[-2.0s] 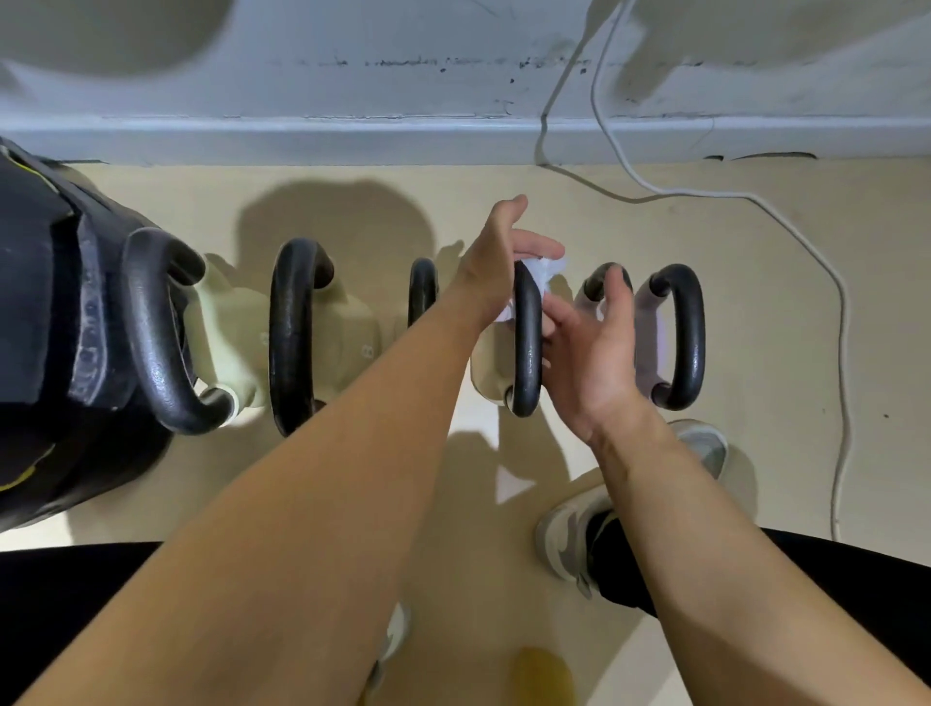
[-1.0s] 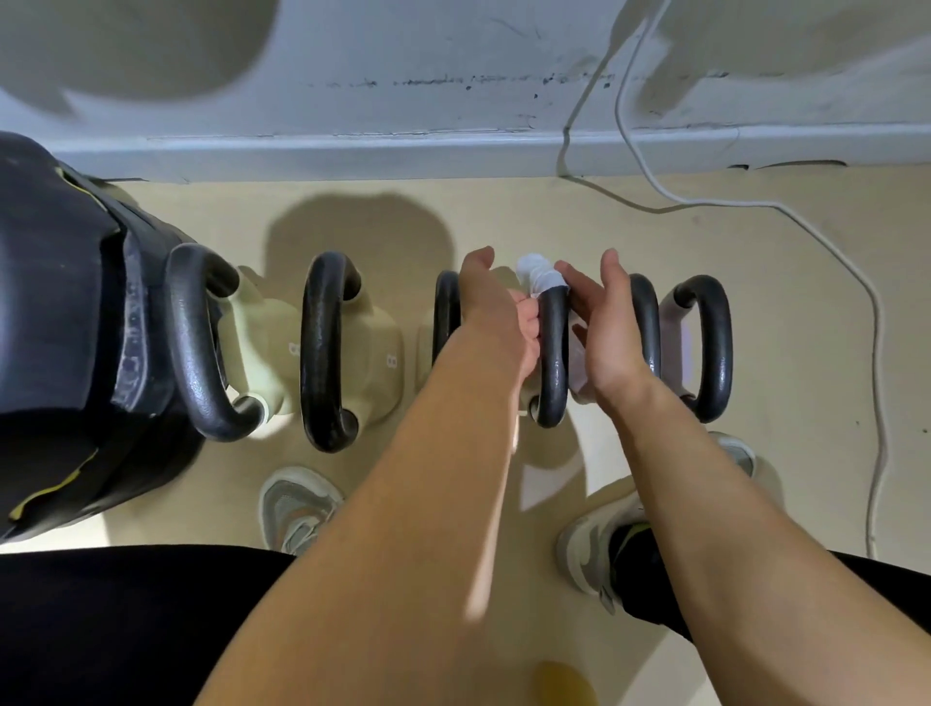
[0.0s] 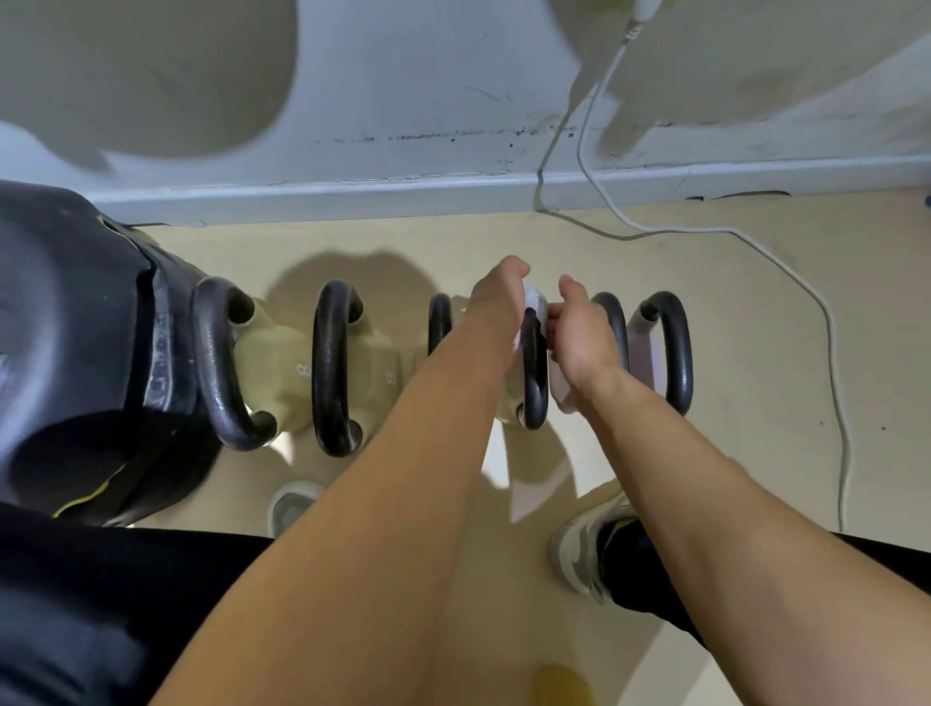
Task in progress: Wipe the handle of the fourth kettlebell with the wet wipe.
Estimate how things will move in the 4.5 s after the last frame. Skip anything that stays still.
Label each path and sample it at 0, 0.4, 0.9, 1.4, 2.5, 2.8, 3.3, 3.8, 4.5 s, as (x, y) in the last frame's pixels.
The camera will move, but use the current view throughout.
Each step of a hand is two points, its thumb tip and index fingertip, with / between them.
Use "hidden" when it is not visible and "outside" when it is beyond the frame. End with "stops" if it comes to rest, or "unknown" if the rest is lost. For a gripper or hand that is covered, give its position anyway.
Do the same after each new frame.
white wet wipe: (532, 303) (532, 306) (532, 309) (532, 299) (549, 280) (541, 270) (521, 312) (523, 295) (552, 296)
left hand: (525, 278)/(532, 307) (550, 256)/(560, 281) (525, 315)/(533, 334) (525, 298)/(549, 306) (518, 279)/(538, 305) (523, 245)/(547, 278) (475, 256)/(503, 276) (495, 294)/(509, 272) (494, 333)/(501, 339)
right hand: (560, 279)/(522, 332) (533, 264)/(516, 289) (548, 339)/(516, 371) (537, 312)/(522, 295) (555, 276)/(548, 326) (540, 241)/(522, 308) (595, 249)/(545, 278) (552, 275)/(521, 296) (548, 275)/(516, 322)

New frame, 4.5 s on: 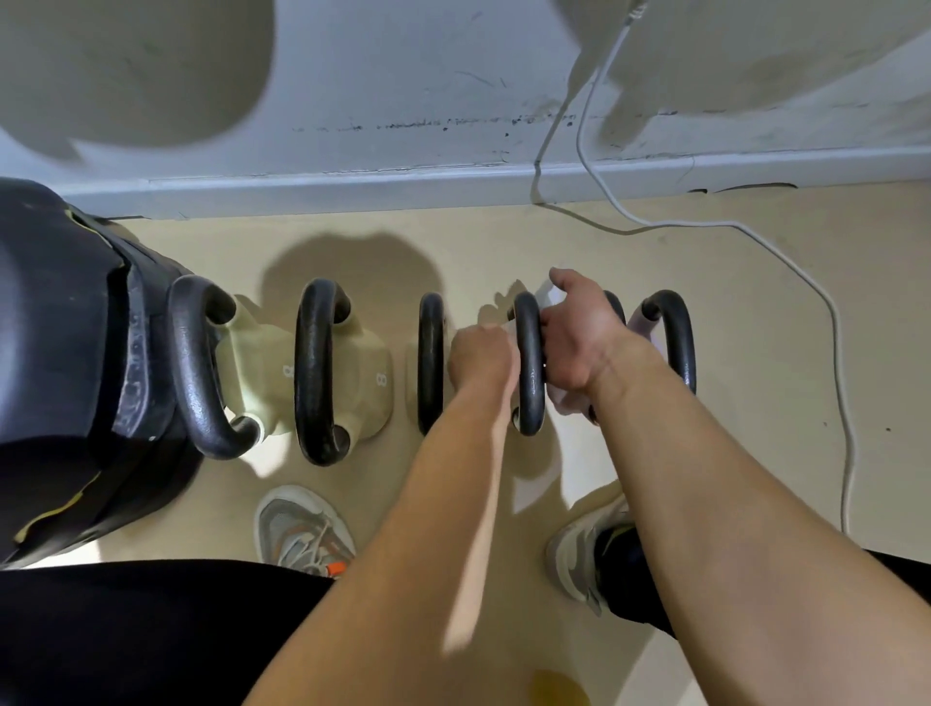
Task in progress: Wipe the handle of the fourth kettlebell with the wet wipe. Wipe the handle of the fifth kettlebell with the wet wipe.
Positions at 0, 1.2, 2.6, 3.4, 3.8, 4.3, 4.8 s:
white wet wipe: (548, 296) (556, 282) (526, 285) (540, 413) (639, 393) (667, 353) (689, 351)
left hand: (488, 334)/(496, 340) (499, 307)/(514, 290) (501, 266)/(523, 272) (531, 417)/(547, 436) (608, 359)/(616, 357) (650, 359)/(622, 344) (655, 331)/(641, 315)
right hand: (545, 274)/(510, 323) (564, 295)/(526, 314) (563, 267)/(511, 289) (538, 415)/(541, 411) (676, 385)/(661, 374) (737, 345)/(729, 343) (758, 334)/(729, 316)

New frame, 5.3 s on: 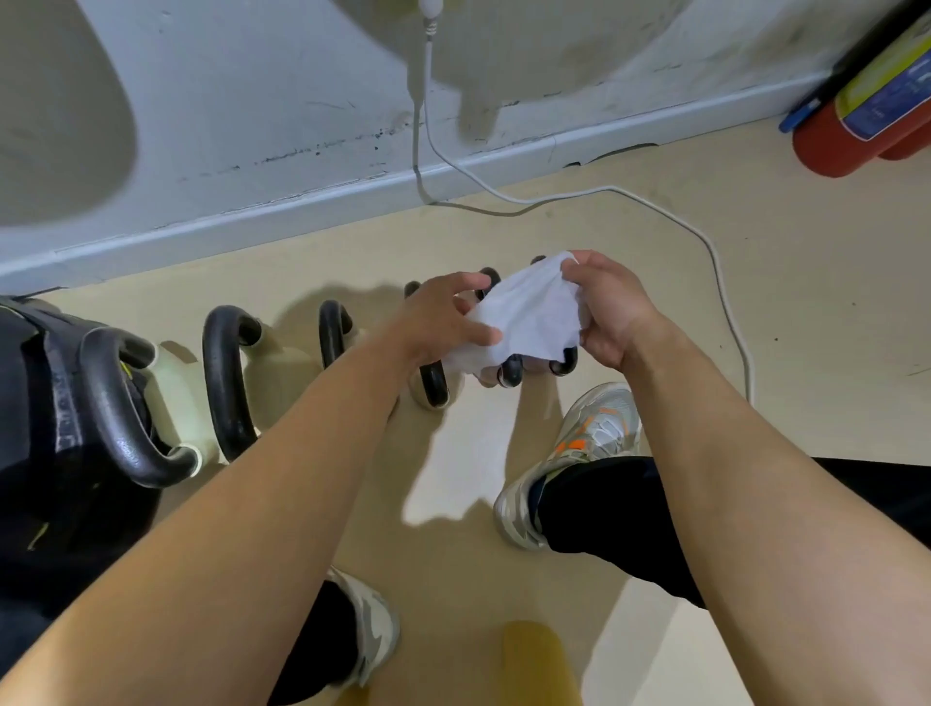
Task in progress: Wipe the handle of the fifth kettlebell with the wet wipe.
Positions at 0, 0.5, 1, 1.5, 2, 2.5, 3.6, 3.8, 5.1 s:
white wet wipe: (527, 313) (502, 319) (488, 306) (498, 314) (485, 318) (502, 339) (503, 355) stops
left hand: (508, 332)/(493, 285) (444, 302)/(458, 271) (436, 314)/(447, 275) (427, 306)/(446, 292) (512, 394)/(495, 368) (482, 409)/(483, 390) (485, 393)/(505, 391) (491, 394)/(525, 412) (515, 366)/(526, 371)
right hand: (564, 269)/(553, 263) (532, 267)/(549, 255) (469, 307)/(484, 317) (483, 315)/(506, 309) (459, 281)/(486, 295) (483, 331)/(506, 330) (474, 358)/(483, 356) (480, 363)/(486, 355) (508, 384)/(499, 358)

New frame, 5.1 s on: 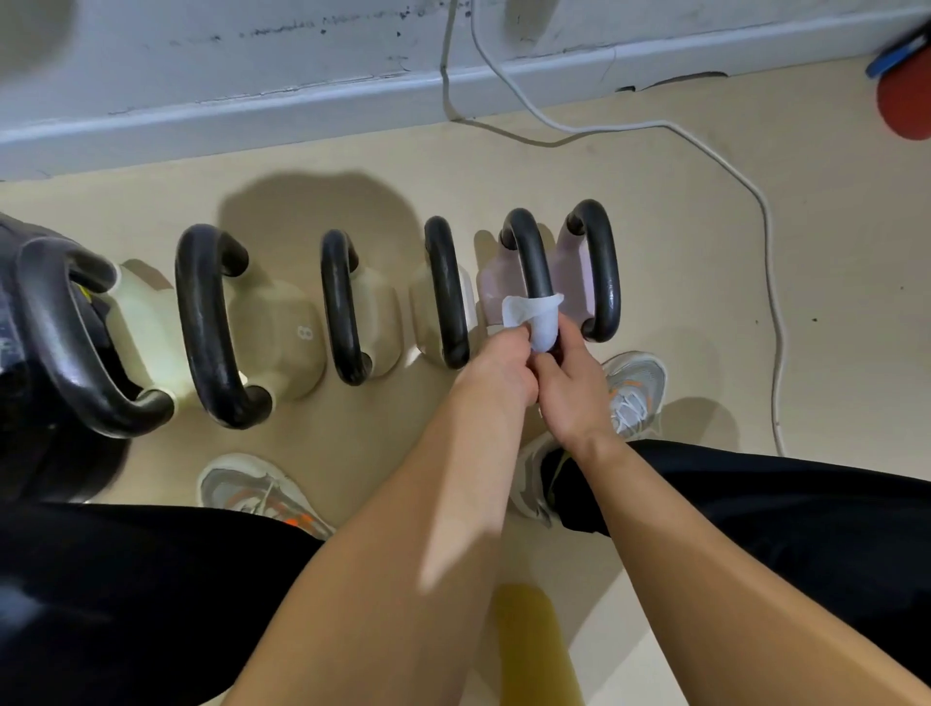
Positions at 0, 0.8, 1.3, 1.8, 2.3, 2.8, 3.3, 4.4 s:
left hand: (543, 327)/(555, 333) (522, 331)/(528, 331) (544, 357)/(534, 319) (536, 337)/(536, 324) (511, 290)/(551, 303) (495, 283)/(550, 290) (529, 344)/(540, 349) (529, 325)/(546, 336)
right hand: (537, 349)/(530, 318) (554, 343)/(538, 341) (538, 370)/(528, 327) (543, 371)/(530, 326) (558, 360)/(535, 323) (550, 355)/(526, 308) (585, 291)/(517, 300) (573, 315)/(534, 331)

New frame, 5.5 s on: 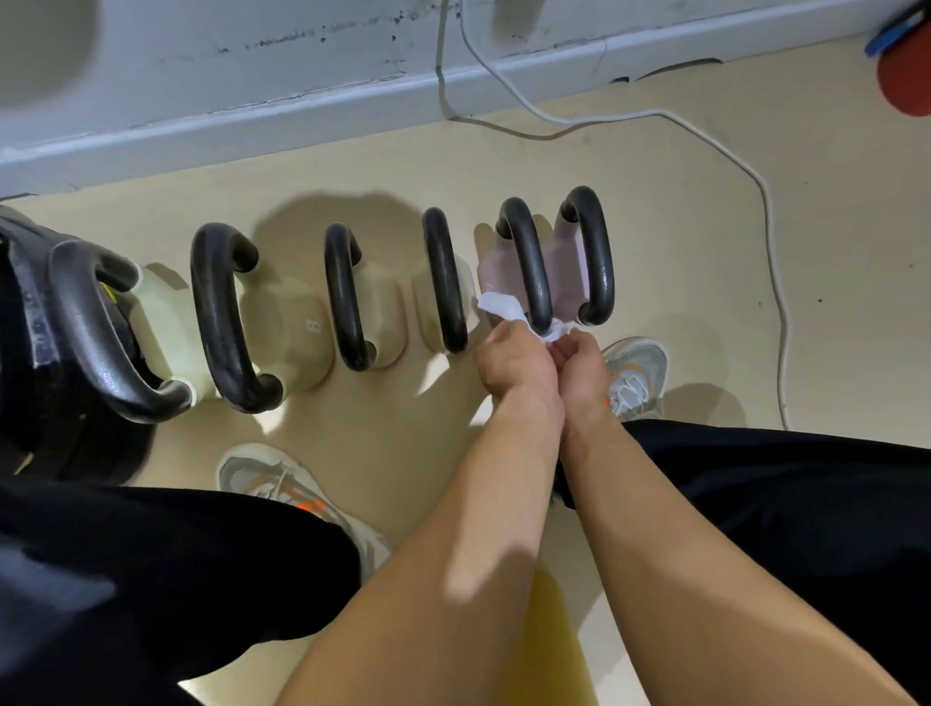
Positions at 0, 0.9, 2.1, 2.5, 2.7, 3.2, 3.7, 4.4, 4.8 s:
white wet wipe: (512, 313) (532, 328) (533, 322) (528, 325) (533, 326) (543, 317) (540, 296) (537, 279) (543, 267)
left hand: (514, 329)/(525, 326) (521, 303)/(537, 319) (491, 282)/(520, 289) (497, 287)/(515, 310) (519, 284)/(518, 302) (497, 299)/(526, 295) (483, 263)/(507, 266) (522, 285)/(526, 282) (551, 252)/(534, 265)
right hand: (559, 339)/(540, 333) (585, 298)/(543, 295) (575, 309)/(530, 326) (586, 305)/(535, 316) (587, 306)/(540, 317) (603, 296)/(559, 284) (582, 250)/(541, 254) (588, 261)/(572, 247) (560, 247)/(549, 257)

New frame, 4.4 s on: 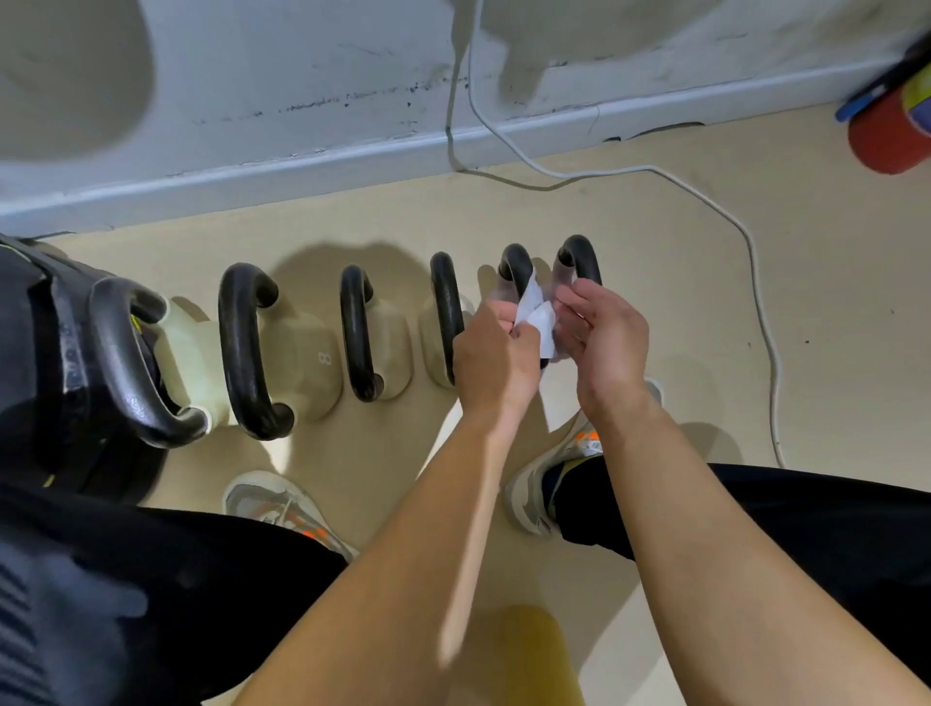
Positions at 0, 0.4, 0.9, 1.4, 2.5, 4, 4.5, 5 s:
white wet wipe: (535, 317) (540, 307) (548, 309) (534, 284) (504, 292) (516, 264) stops
left hand: (521, 323)/(525, 320) (548, 294)/(532, 306) (519, 285)/(485, 256) (489, 321)/(495, 281) (562, 365)/(536, 353) (519, 277)/(503, 250) unknown
right hand: (582, 302)/(568, 289) (556, 290)/(546, 299) (571, 307)/(592, 256) (554, 298)/(571, 270) (500, 240)/(529, 256) (547, 217)/(515, 237) (543, 209)/(507, 255) (547, 202)/(508, 236)

